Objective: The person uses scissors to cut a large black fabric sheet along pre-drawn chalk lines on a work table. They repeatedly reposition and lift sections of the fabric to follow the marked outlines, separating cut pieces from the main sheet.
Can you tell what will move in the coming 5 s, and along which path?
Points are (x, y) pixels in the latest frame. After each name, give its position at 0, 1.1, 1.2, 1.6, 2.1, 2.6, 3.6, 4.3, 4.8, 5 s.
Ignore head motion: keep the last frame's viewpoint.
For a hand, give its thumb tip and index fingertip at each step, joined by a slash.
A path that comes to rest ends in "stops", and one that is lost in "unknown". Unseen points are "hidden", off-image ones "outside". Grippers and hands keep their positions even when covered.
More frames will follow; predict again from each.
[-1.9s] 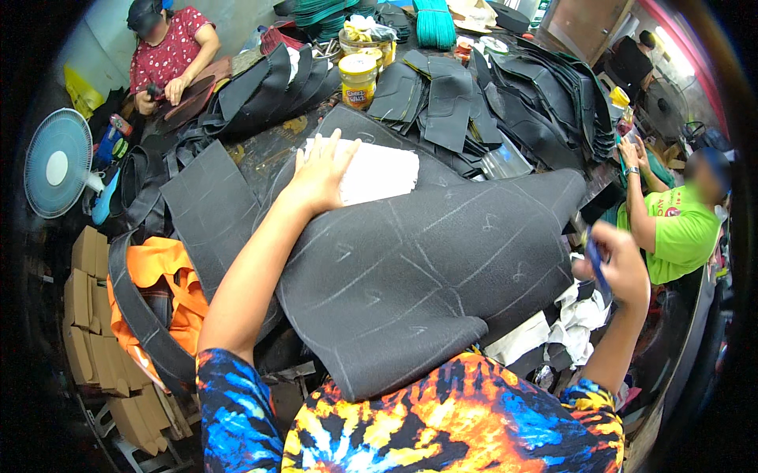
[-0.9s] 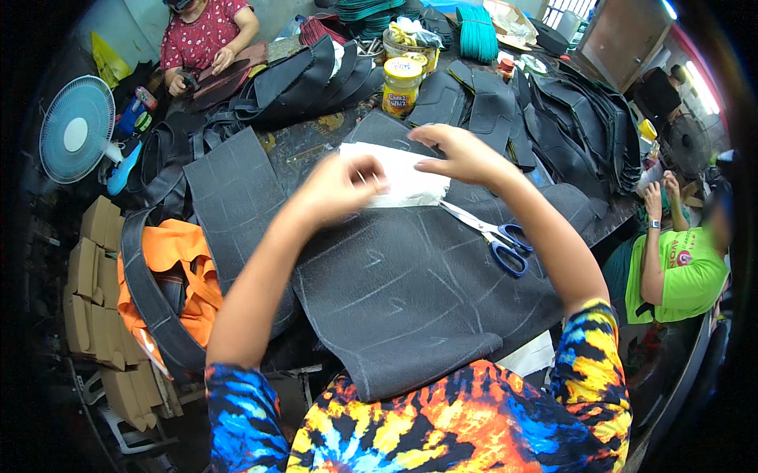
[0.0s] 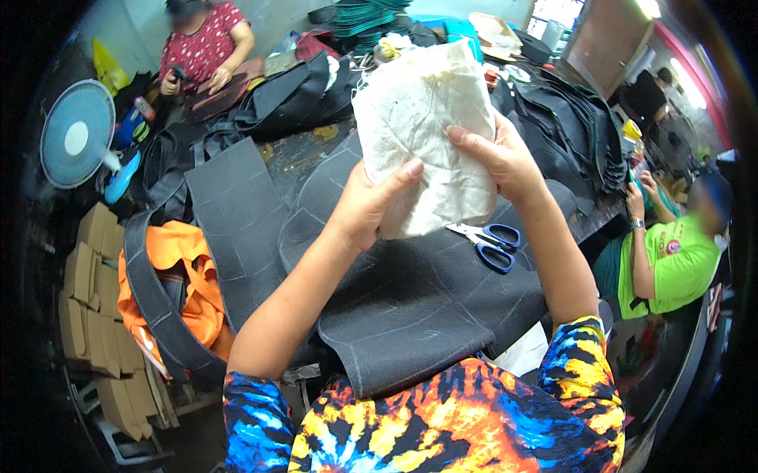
blue-handled scissors: (480, 238) (480, 238) (480, 238) (475, 238) (530, 219) (534, 237) (480, 316) (471, 314) (472, 289) (470, 293)
stack of white cloth: (426, 140) (508, 329) stops
large chalk-lined black fabric sheet: (420, 278) (420, 278) (420, 278) (426, 250) (402, 177) (421, 189) (406, 210) stops
left hand: (424, 169)/(418, 148) (321, 139)/(296, 122) (331, 151)/(299, 133) (387, 196)/(367, 191) (234, 34)/(226, 49) (309, 174)/(299, 132) (422, 346)/(423, 337) (430, 357)/(439, 347) (427, 368)/(436, 357) (427, 367)/(435, 357)
right hand: (451, 137)/(446, 104) (565, 314)/(570, 311) (587, 273)/(587, 267) (491, 259)/(496, 241) (532, 241)/(544, 225) (513, 264)/(529, 258) (485, 331)/(486, 350) (463, 332)/(464, 350) (474, 304)/(476, 327) (464, 316)/(473, 329)

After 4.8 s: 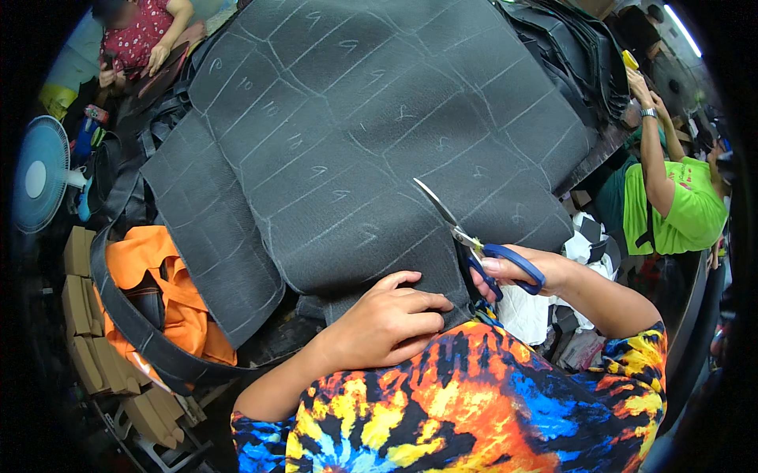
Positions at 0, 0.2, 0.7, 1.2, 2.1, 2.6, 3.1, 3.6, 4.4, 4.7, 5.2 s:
blue-handled scissors: (474, 246) (473, 250) (454, 230) (436, 199) (409, 166) (391, 149) (382, 134) (363, 115) (325, 76) (315, 65) (284, 35)
large chalk-lined black fabric sheet: (385, 148) (383, 146) (385, 145) (376, 142) (376, 125) (376, 119) (366, 105) (366, 95) stops
left hand: (430, 341)/(438, 329) (429, 340)/(437, 328) (435, 337)/(438, 328) (436, 339)/(445, 326) (443, 336)/(447, 327) (375, 267)/(385, 245) (383, 287)/(397, 264) (387, 289)/(402, 265) (389, 291)/(404, 268) (390, 293)/(406, 270) (392, 295)/(405, 274)
right hand: (476, 262)/(480, 286) (466, 275)/(477, 286) (444, 255)/(455, 266) (428, 219)/(444, 236) (393, 198)/(409, 202) (375, 173)/(392, 189) (356, 152)/(373, 167) (335, 138)/(360, 148) (293, 94)/(297, 112) (283, 82)/(301, 95) (247, 49)/(269, 65)

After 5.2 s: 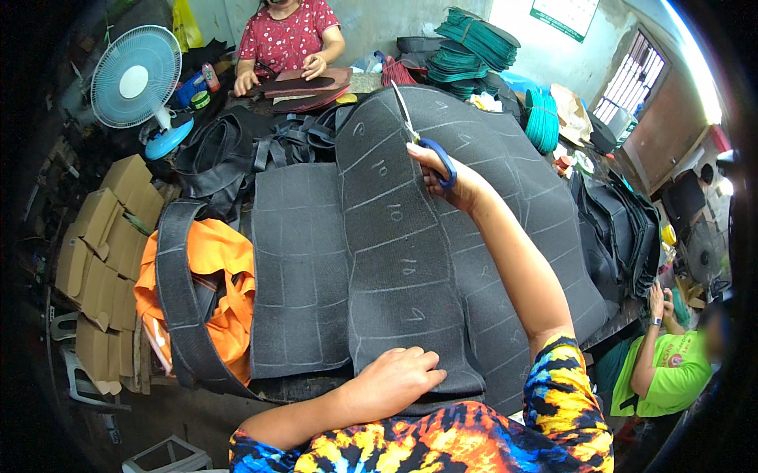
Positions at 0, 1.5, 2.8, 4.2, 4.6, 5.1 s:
blue-handled scissors: (416, 138) (510, 250) (561, 328) (542, 333) (548, 337) (556, 334)
large chalk-lined black fabric sheet: (462, 231) (516, 279) (535, 277) (518, 253) (512, 248) (518, 253)
black fabric strip marked 10 and 9: hidden (353, 332) (338, 314) stops
left hand: (425, 385)/(439, 374) (264, 288)/(259, 239) (481, 217)/(476, 198) (442, 311)/(445, 301) (446, 319)/(450, 305) (449, 338)/(452, 322)
right hand: (403, 150)/(406, 167) (494, 271)/(504, 275) (538, 345)/(553, 343) (531, 356)/(538, 347) (533, 360)/(543, 357) (544, 361)/(553, 354)

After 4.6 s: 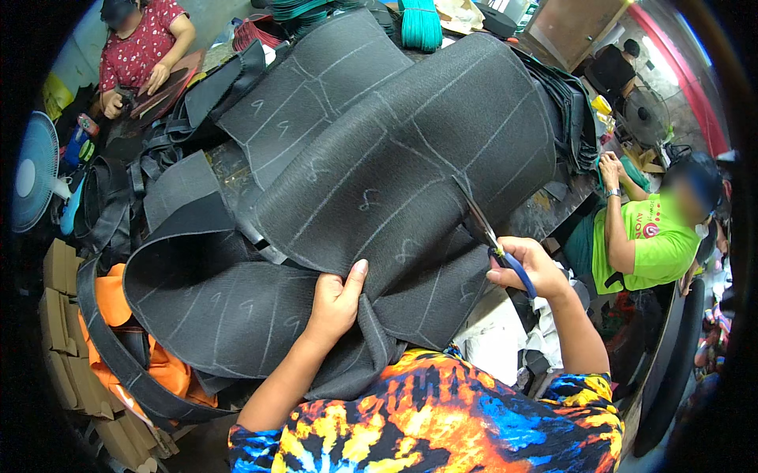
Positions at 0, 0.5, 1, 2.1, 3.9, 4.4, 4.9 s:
blue-handled scissors: (495, 246) (502, 241) (520, 252) (504, 272) (470, 238) (449, 221) (432, 199)
large chalk-lined black fabric sheet: (409, 160) (420, 162) (419, 169) (404, 194) (397, 185) (390, 176) (380, 175)
left hand: (364, 265)/(367, 247) (378, 284)/(377, 264) (352, 269)/(344, 228) (442, 317)/(463, 287) (455, 340)/(479, 318) stops
right hand: (486, 277)/(497, 270) (498, 276)/(508, 265) (509, 278)/(518, 272) (501, 292)/(507, 298) (465, 262)/(478, 265) (440, 247)/(449, 249) (426, 227)/(433, 227)

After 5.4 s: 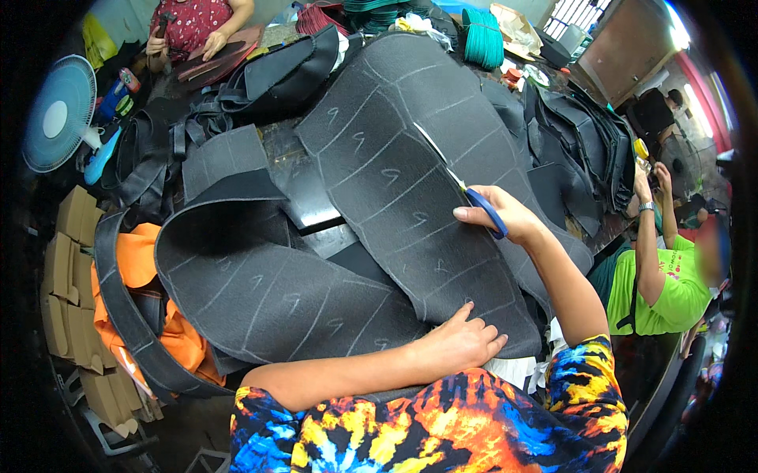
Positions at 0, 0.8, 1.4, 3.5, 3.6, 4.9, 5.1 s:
blue-handled scissors: (464, 189) (476, 230) (475, 222) (550, 202) (554, 203) (558, 214) (558, 214)
large chalk-lined black fabric sheet: (432, 171) (441, 147) (463, 143) (499, 150) stops
black fabric strip marked 8 and 9: hidden hidden hidden (435, 227) (430, 224) (400, 237) (401, 240)
left hand: (482, 356)/(502, 336) (340, 104)/(334, 59) (374, 140)/(362, 66) (355, 272)/(338, 238) (286, 253)/(262, 227) (362, 286)/(337, 237) (355, 296)/(324, 242)
right hand: (454, 214)/(463, 216) (461, 264)/(470, 251) (458, 262)/(469, 247) (553, 212)/(564, 199) (554, 215)/(567, 198) (568, 249)/(584, 229) (561, 251)/(577, 230)

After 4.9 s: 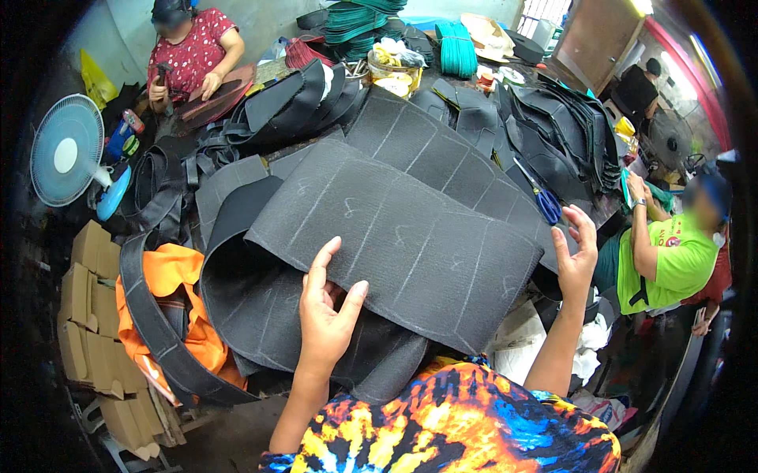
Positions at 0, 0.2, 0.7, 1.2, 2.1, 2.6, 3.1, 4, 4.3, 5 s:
large chalk-lined black fabric sheet: (448, 163) (448, 163) (459, 170) (483, 184) (622, 234) (528, 319) (517, 357) hidden hidden hidden
black fabric strip marked 10 and 9: (267, 307) (267, 307) (267, 307) (267, 307) (267, 307) (267, 307) (267, 307) (267, 307) (334, 305) (315, 255)
black fabric strip marked 8 and 9: (391, 236) (391, 239) (396, 243) (402, 251) (375, 250) (368, 249) (377, 243) (540, 299) (545, 324) (533, 362)
left hand: (362, 284)/(336, 242) (355, 292)/(324, 248) (360, 315)/(326, 267) (402, 328)/(400, 287) (336, 271)/(330, 251) (336, 272)/(329, 253) (397, 277)/(395, 248) (260, 292)/(255, 279) (248, 286)/(237, 254) (156, 195)/(123, 186)
right hand: (554, 229)/(567, 208) (549, 233)/(561, 211) (561, 250)/(588, 238) (579, 247)/(611, 207) (721, 317)/(724, 316) (549, 383)/(560, 381) (554, 300)/(581, 236) (537, 389)/(537, 381) (557, 398)/(565, 390) (493, 331)/(509, 263)

